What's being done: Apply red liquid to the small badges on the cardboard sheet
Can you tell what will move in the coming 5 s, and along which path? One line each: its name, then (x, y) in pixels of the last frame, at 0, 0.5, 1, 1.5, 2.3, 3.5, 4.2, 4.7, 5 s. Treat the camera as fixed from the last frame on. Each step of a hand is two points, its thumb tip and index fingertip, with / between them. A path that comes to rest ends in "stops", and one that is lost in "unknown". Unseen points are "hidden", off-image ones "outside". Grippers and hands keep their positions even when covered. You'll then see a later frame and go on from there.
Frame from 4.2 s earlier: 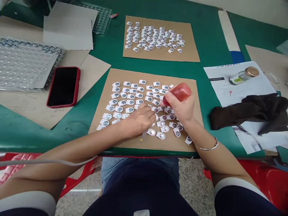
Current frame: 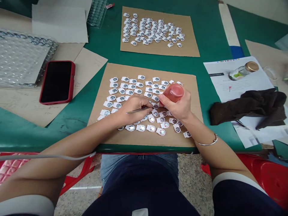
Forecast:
red squeeze bottle: (172, 94) (172, 94) (172, 94) (171, 95) (171, 95) (170, 95) (210, 76) (208, 76) (210, 74)
metal tweezers: (140, 110) (140, 109) (140, 108) (139, 106) (140, 105) (94, 75) (83, 64) (93, 65) (98, 67)
left hand: (151, 109)/(153, 111) (151, 108)/(154, 111) (152, 108)/(153, 109) (152, 107)/(153, 108) (152, 107)/(153, 108) (123, 71)/(121, 69) (112, 57)/(105, 54) (109, 59)/(108, 57) (112, 62)/(111, 59)
right hand: (159, 97)/(165, 94) (158, 97)/(165, 95) (158, 97)/(164, 95) (157, 98)/(163, 96) (157, 99)/(163, 96) (159, 97)/(163, 94) (229, 59)/(207, 70) (221, 60)/(203, 70) (225, 60)/(206, 70)

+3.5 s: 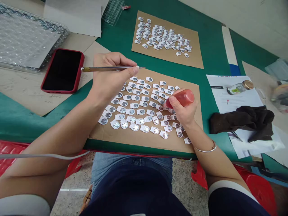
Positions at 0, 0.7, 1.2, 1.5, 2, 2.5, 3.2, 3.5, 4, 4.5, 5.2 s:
red squeeze bottle: (180, 99) (218, 87) (215, 86) (218, 85) (225, 85) (250, 80) (202, 78) (193, 76) (184, 84) (182, 84) (171, 90)
metal tweezers: (112, 68) (102, 56) (109, 59) (113, 62) (115, 66) (120, 69) (138, 98) (136, 109) (140, 115) (141, 117) (143, 133)
left hand: (141, 69)/(138, 67) (132, 54)/(124, 50) (126, 55)/(125, 54) (129, 59)/(127, 56) (131, 64)/(129, 63) (131, 68)/(130, 66) (154, 100)/(155, 100) (150, 107)/(154, 109) (152, 111)/(155, 111) (150, 110)/(150, 113) (153, 113)/(149, 117)
right hand: (169, 99)/(173, 97) (237, 74)/(215, 81) (230, 74)/(211, 81) (233, 74)/(213, 80) (244, 74)/(222, 79) (276, 69)/(242, 74) (202, 70)/(195, 72) (189, 71)/(186, 74) (179, 81)/(177, 83) (176, 83)/(174, 84) (161, 93)/(164, 90)

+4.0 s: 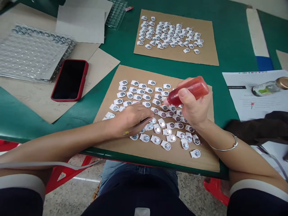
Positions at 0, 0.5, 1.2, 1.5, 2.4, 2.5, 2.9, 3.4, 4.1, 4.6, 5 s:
red squeeze bottle: (187, 92) (185, 92) (173, 98) (171, 99) (171, 99) (172, 99) (172, 98) (174, 97) (175, 99) (184, 99) (179, 100)
metal tweezers: (139, 125) (139, 127) (141, 144) (141, 143) (141, 144) (141, 144) (141, 144) (139, 141) (138, 133) (138, 125) (137, 124)
left hand: (151, 120)/(155, 120) (150, 119)/(150, 122) (152, 122)/(149, 125) (152, 123)/(150, 125) (152, 122)/(149, 125) (152, 122)/(150, 125) (153, 122)/(150, 125) (152, 122)/(148, 125) (149, 119)/(146, 124) (150, 118)/(148, 122) (150, 118)/(150, 121)
right hand: (179, 90)/(179, 90) (177, 91)/(175, 91) (161, 101)/(165, 97) (160, 101)/(164, 97) (160, 101)/(164, 96) (160, 101)/(164, 96) (160, 99)/(164, 96) (162, 99)/(166, 94) (161, 103)/(167, 98) (168, 100)/(173, 97) (165, 102)/(170, 99)

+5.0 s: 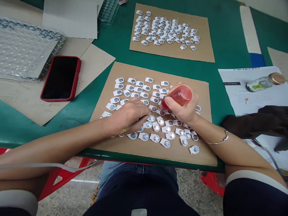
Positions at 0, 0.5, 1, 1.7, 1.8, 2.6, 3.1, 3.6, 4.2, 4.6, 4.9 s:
red squeeze bottle: (177, 97) (176, 99) (175, 101) (175, 102) (175, 102) (191, 88) (181, 98) (175, 102) (168, 106) stops
metal tweezers: (135, 123) (136, 122) (135, 120) (135, 117) (135, 117) (134, 112) (134, 127) (133, 137) (140, 162) stops
left hand: (149, 116)/(149, 119) (149, 117)/(150, 120) (149, 116)/(148, 120) (148, 115)/(149, 118) (148, 115)/(149, 117) (148, 112)/(149, 114) (147, 126)/(148, 128) (145, 128)/(145, 131) (150, 137)/(147, 136) stops
right hand: (164, 99)/(168, 96) (162, 102)/(168, 96) (161, 105)/(166, 98) (161, 105)/(166, 99) (161, 106)/(166, 99) (182, 86)/(180, 88) (172, 97)/(171, 96) unknown

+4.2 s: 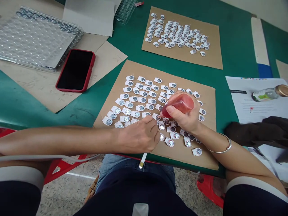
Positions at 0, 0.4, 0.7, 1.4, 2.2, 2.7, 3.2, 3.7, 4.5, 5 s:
red squeeze bottle: (178, 105) (178, 105) (178, 105) (179, 105) (182, 106) (183, 108) (184, 108) (182, 109) (182, 110) (180, 112)
metal tweezers: (145, 156) (145, 155) (145, 155) (145, 154) (142, 126) (141, 119) (141, 119) (140, 116) (141, 115) (141, 113)
left hand: (157, 133)/(153, 133) (157, 132)/(153, 133) (157, 132)/(152, 133) (156, 130)/(153, 132) (154, 123)/(154, 127) (156, 121)/(153, 124) (154, 120)/(153, 124) (153, 119)/(154, 122) stops
right hand: (165, 109)/(169, 104) (165, 108)/(168, 104) (165, 108)/(168, 103) (166, 107)/(170, 102) (166, 109)/(172, 105) (168, 111)/(174, 105) (170, 111)/(175, 106) (168, 113)/(173, 107) (169, 113)/(172, 108) (168, 114)/(170, 108)

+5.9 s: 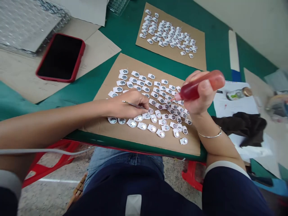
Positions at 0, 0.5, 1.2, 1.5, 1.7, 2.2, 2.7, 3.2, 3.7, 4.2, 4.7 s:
red squeeze bottle: (201, 86) (235, 98) (222, 100) (228, 100) (229, 101) (238, 103) (240, 103) (238, 102) (239, 102) stops
metal tweezers: (136, 106) (125, 76) (121, 63) (141, 77) (163, 93) (176, 99) (172, 104) (171, 105) (171, 105) (171, 111) (171, 112)
left hand: (147, 111)/(147, 113) (145, 85)/(143, 83) (140, 73)/(139, 70) (159, 93)/(159, 88) (171, 107)/(171, 103) (175, 112)/(174, 114) (173, 114)/(171, 117) (172, 114)/(170, 117) (173, 116)/(172, 119) (169, 120)/(167, 125) (169, 120)/(166, 125)
right hand: (200, 83)/(191, 84) (262, 89)/(236, 93) (240, 94)/(223, 99) (245, 93)/(225, 99) (248, 94)/(227, 99) (258, 96)/(236, 102) (262, 97)/(237, 103) (259, 97)/(238, 102) (262, 97)/(237, 103) (263, 98)/(240, 103) (264, 99)/(241, 103)

